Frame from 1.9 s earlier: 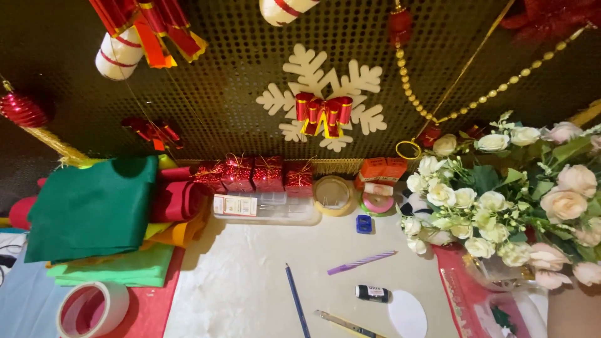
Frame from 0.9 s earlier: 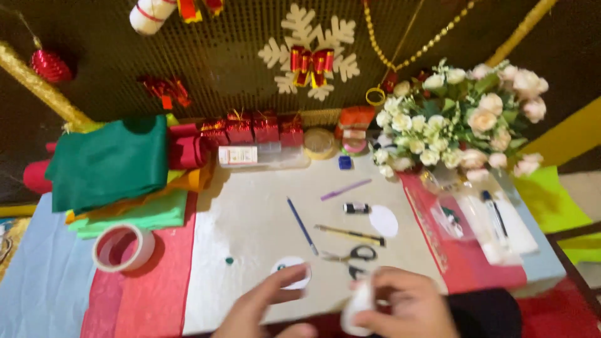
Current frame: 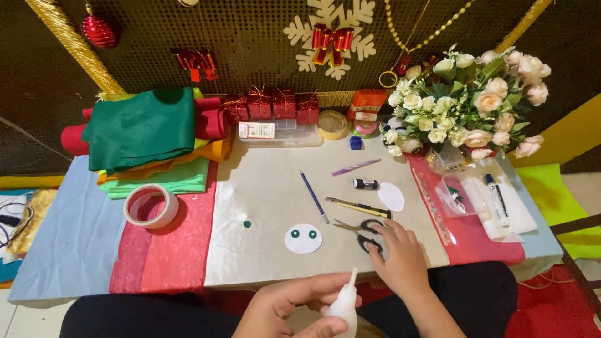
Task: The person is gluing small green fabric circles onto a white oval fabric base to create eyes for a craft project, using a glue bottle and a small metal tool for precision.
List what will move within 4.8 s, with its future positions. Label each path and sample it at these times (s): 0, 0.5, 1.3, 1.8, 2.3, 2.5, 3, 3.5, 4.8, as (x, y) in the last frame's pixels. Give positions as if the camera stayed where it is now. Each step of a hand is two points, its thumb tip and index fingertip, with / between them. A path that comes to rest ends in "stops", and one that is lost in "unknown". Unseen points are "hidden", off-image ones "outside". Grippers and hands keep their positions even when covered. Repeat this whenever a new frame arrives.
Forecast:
small white glue bottle: (344, 308) (355, 304) (369, 313) (349, 301) (355, 302) (345, 284) (317, 231) (331, 250) (365, 287)
black-handled scissors: (362, 232) (433, 285) (405, 313) (388, 299) (387, 308) (408, 300) (415, 298) (414, 288) (394, 287)
left hand: (347, 320)/(353, 274) (358, 321)/(366, 293) (369, 329)/(375, 303) (354, 305)/(366, 295) (358, 308)/(366, 294) (344, 287)/(344, 267) (316, 244)/(307, 209) (340, 277)/(325, 219) (365, 301)/(351, 257)
right hand: (370, 247)/(375, 228) (401, 296)/(428, 278) (386, 326)/(432, 315) (376, 311)/(407, 304) (369, 328)/(408, 316) (390, 313)/(410, 311) (397, 307)/(400, 293) (398, 308)/(393, 280) (366, 323)/(413, 298)

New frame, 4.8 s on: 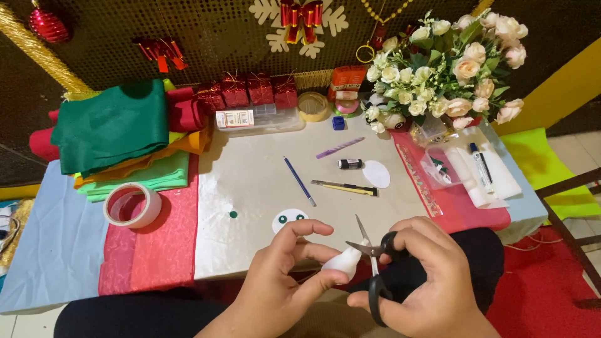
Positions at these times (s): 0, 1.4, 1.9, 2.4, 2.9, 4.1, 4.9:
small white glue bottle: (345, 262) (349, 265) (348, 264) (346, 266) (346, 292) (347, 306) (348, 304)
black-handled scissors: (375, 259) (370, 260) (371, 260) (403, 269) (401, 296) (409, 294) (407, 288)
left hand: (346, 276)/(330, 234) (347, 274)/(338, 246) (346, 273)/(337, 245) (347, 276)/(339, 246) (345, 293)/(342, 263) (342, 306)/(346, 276) (342, 305)/(345, 275)
right hand: (346, 297)/(393, 268) (344, 282)/(382, 275) (348, 277)/(391, 284) (377, 299)/(417, 270) (365, 317)/(434, 293) (411, 329)/(459, 297) (407, 317)/(458, 297)

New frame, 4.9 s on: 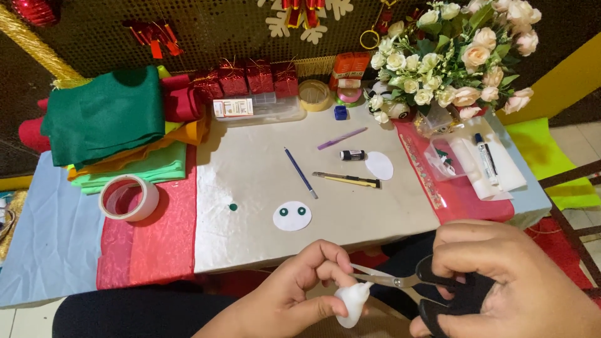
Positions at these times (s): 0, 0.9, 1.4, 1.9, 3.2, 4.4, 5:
small white glue bottle: (353, 302) (353, 301) (347, 315) (344, 328) (346, 303) (310, 238) (331, 224)
black-handled scissors: (413, 284) (420, 286) (393, 297) (383, 286) (377, 306) (350, 191) (350, 191)
left hand: (348, 304)/(349, 272) (347, 305)/(348, 274) (343, 317)/(351, 290) outside/(361, 319) (340, 301)/(344, 274) (307, 245)/(302, 233) (269, 221)/(272, 215)
right hand: (413, 314)/(467, 295) (418, 315)/(471, 298) (376, 302)/(407, 290) (362, 282)/(389, 263) outside/(394, 315) (324, 250)/(321, 227) (332, 234)/(330, 217)

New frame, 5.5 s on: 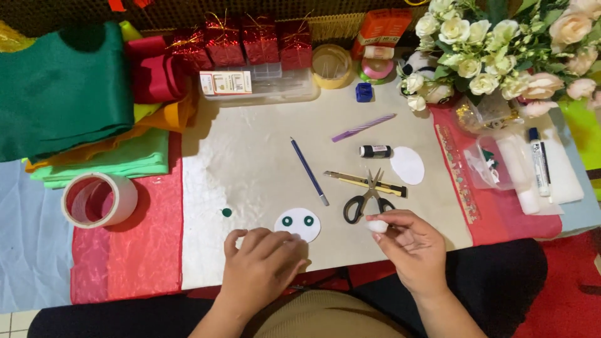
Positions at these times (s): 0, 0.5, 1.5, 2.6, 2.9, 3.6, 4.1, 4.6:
small white glue bottle: (377, 225) (424, 209) (422, 205) (428, 208) (409, 209) (328, 222) stops
metal tweezers: hidden hidden (285, 87) (232, 158) (216, 230) (191, 230) (225, 229) (248, 239)
white needle packet: (225, 83) (225, 83) (212, 84) (224, 108) stops
left hand: (302, 255)/(297, 243) (302, 258)/(289, 236) (263, 86)/(267, 79) (216, 164)/(224, 160) (211, 241)/(211, 221) (179, 225)/(197, 229) (236, 231)/(236, 223) (247, 239)/(260, 231)
right hand: (375, 235)/(379, 219) (418, 219)/(434, 208) (412, 211)/(421, 197) (421, 211)/(432, 200) (402, 219)/(406, 199) (326, 231)/(320, 215) stops

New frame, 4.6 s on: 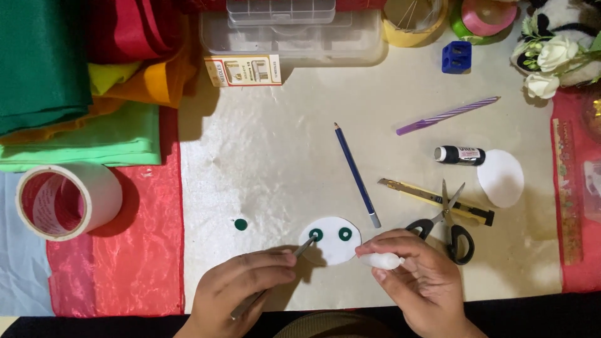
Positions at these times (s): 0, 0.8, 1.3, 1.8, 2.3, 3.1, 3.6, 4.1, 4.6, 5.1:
small white glue bottle: (381, 260) (380, 261) (371, 265) (365, 264) (365, 264) (367, 264) stops
metal tweezers: (274, 276) (267, 259) (258, 242) (258, 251) (258, 249) (277, 275) (272, 272) (255, 256) (273, 277) (273, 274)
left hand: (273, 279)/(293, 273) (272, 261)/(281, 258) (269, 249)/(270, 241) (270, 255)/(275, 247) (269, 255)/(271, 248) (279, 277)/(294, 272) (275, 272)/(286, 269) (271, 261)/(272, 256) (277, 277)/(288, 273) (275, 274)/(289, 271)
right hand: (376, 268)/(373, 247) (375, 269)/(373, 250) (363, 271)/(362, 250) (361, 268)/(357, 248) (362, 269)/(357, 249) (362, 268)/(358, 249) (365, 266)/(364, 247) stops

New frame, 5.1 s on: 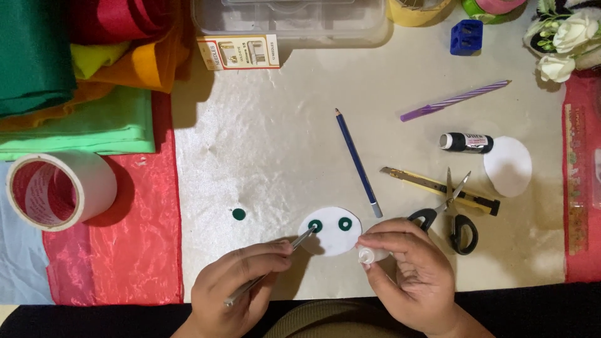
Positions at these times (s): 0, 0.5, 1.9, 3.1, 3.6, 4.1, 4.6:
small white glue bottle: (371, 254) (366, 249) (360, 234) (354, 241) (350, 246) (348, 250) (347, 250)
metal tweezers: (270, 266) (252, 231) (263, 262) (241, 229) (248, 227) (252, 229) (252, 229)
white felt oval with green eyes: (330, 231) (326, 229) (313, 229) stops
left hand: (272, 266)/(286, 263) (255, 238)/(253, 226) (271, 260)/(276, 254) (242, 235)/(241, 222) (245, 231)/(245, 218) (250, 233)/(249, 220) (250, 234)/(249, 221)
right hand: (366, 259)/(363, 240) (362, 254)/(359, 234) (361, 241)/(360, 222) (352, 250)/(350, 230) (361, 252)/(359, 235) (366, 254)/(356, 240) (364, 256)/(354, 241)

